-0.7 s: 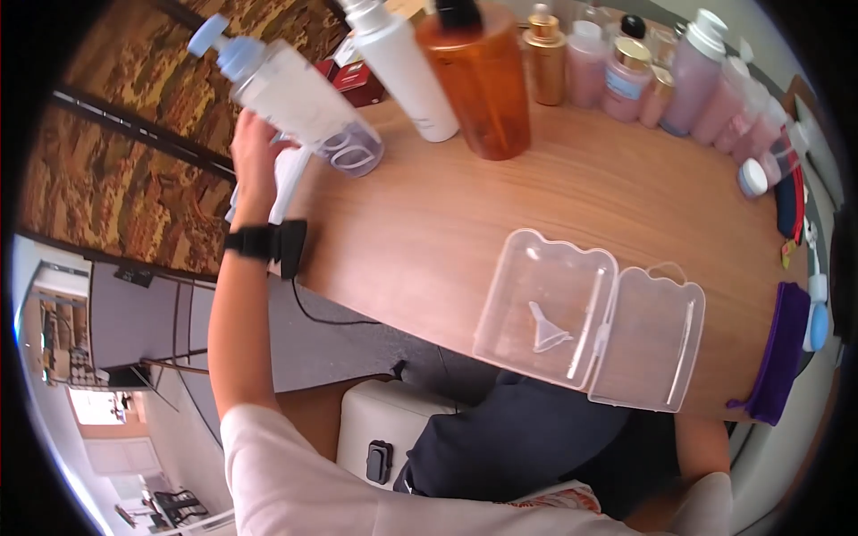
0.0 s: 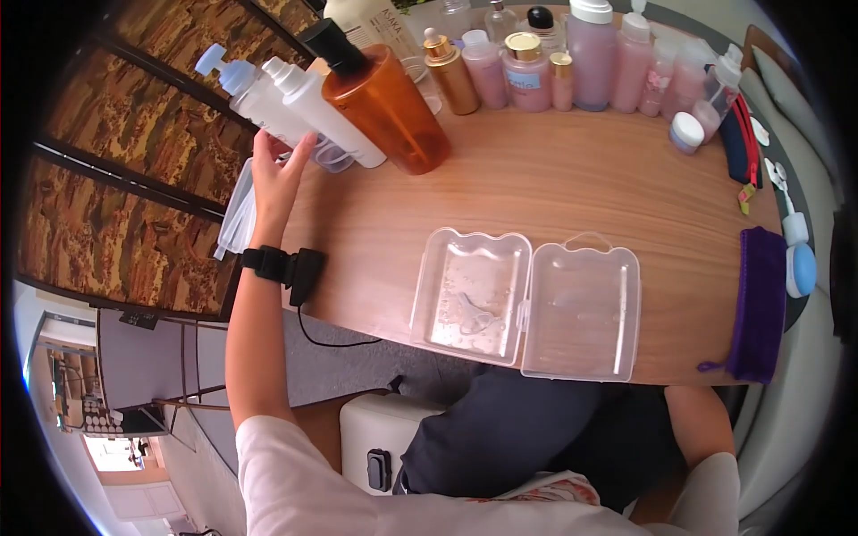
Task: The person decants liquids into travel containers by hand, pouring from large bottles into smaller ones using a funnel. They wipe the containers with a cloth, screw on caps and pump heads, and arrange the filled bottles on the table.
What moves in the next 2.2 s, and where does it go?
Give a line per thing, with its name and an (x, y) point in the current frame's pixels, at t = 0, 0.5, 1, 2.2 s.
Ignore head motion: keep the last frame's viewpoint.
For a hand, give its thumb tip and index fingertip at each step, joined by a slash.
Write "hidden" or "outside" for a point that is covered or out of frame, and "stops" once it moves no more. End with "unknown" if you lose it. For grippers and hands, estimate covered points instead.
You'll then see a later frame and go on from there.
left hand: (311, 135)/(293, 130) (313, 161)/(297, 156) (421, 196)/(427, 162) (424, 270)/(423, 251)
right hand: (632, 319)/(632, 304) (627, 314)/(628, 297) (625, 309)/(627, 292) (603, 381)/(636, 349)

